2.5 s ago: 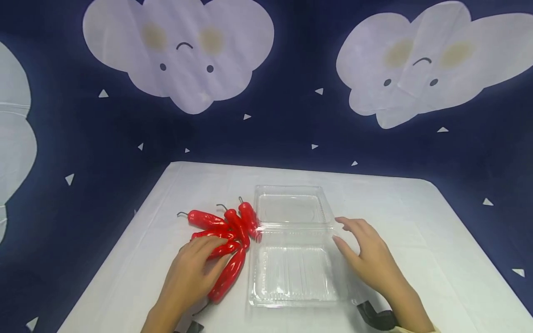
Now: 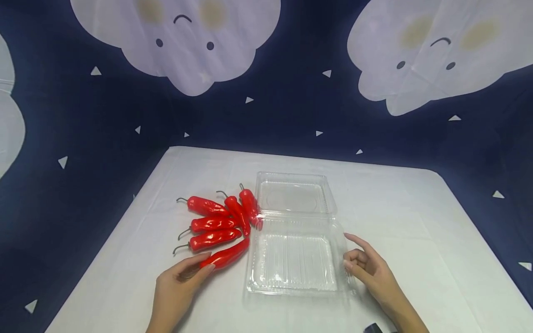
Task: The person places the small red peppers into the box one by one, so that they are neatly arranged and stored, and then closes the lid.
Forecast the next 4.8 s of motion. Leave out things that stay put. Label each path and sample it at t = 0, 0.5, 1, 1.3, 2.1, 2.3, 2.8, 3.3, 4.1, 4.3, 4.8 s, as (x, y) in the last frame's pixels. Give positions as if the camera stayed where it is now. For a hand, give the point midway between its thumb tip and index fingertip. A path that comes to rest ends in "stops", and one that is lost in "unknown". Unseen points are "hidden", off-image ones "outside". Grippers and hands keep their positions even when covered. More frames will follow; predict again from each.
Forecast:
red pepper: (225, 256) (224, 253) (218, 243) (230, 230) (278, 226) (285, 228) (296, 235) stops
left hand: (213, 259) (208, 255) (201, 247) (213, 232) (262, 228) (269, 228) (285, 235) (292, 242) stops

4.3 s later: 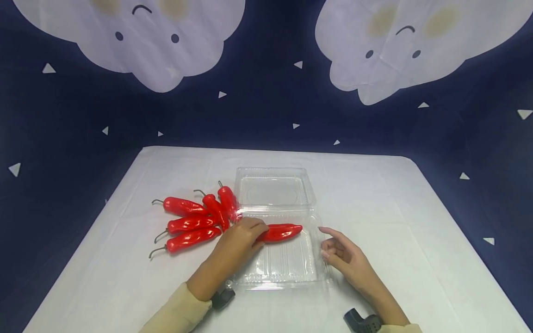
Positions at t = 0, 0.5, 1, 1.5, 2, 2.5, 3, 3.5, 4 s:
left hand: (268, 239) (270, 236) (242, 222) (210, 229) (194, 240) (174, 248) stops

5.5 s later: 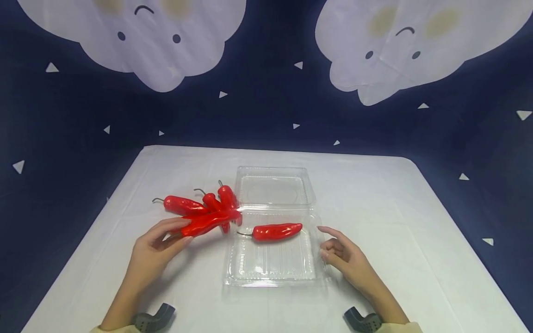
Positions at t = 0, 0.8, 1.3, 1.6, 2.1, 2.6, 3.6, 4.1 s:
red pepper: (208, 222) (237, 218) (256, 220) (273, 228) (278, 239) (281, 247) stops
left hand: (190, 230) (217, 225) (237, 225) (256, 234) (267, 246) (267, 253) (231, 229) (159, 218)

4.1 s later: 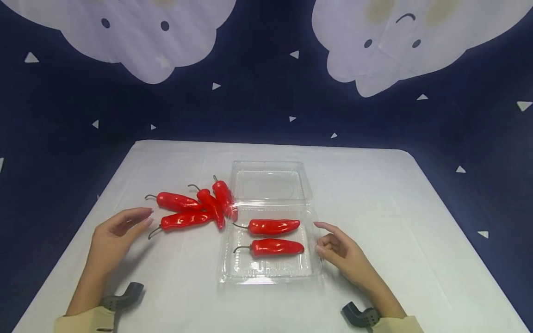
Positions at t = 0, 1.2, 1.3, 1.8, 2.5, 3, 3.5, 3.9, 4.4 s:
red pepper: (186, 220) (186, 220) (185, 220) (179, 218) (176, 216) (190, 220) (205, 220) (220, 224) (241, 230)
left hand: (151, 216) (171, 222) (169, 221) (161, 222) (157, 218) (171, 221) (183, 221) (199, 226) (224, 233)

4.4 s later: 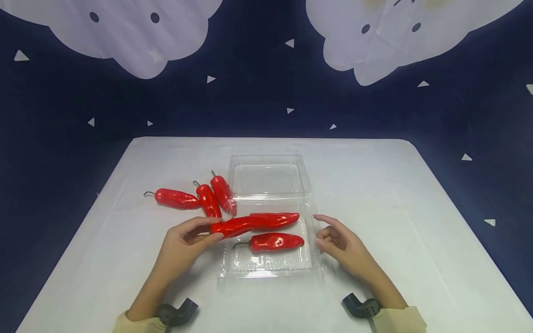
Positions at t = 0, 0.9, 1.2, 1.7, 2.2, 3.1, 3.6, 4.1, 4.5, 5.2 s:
red pepper: (240, 225) (281, 249) (280, 256) stops
left hand: (222, 228) (269, 253) (270, 260) (268, 255) (238, 230) (162, 196) (160, 189) (166, 197) (165, 202) (153, 198)

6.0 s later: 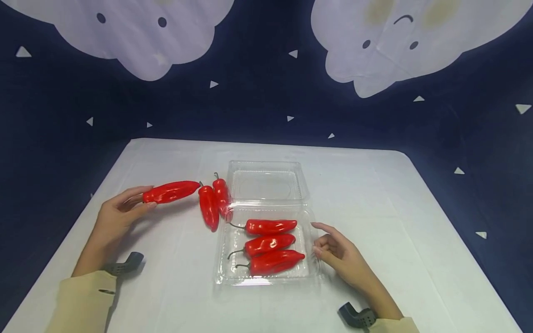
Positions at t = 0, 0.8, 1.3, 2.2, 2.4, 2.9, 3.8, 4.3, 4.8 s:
red pepper: (171, 191) (206, 195) (235, 205) (271, 227) (274, 230) stops
left hand: (152, 194) (189, 197) (216, 206) (259, 228) (263, 233) (260, 236) (210, 200) (200, 195) (204, 196)

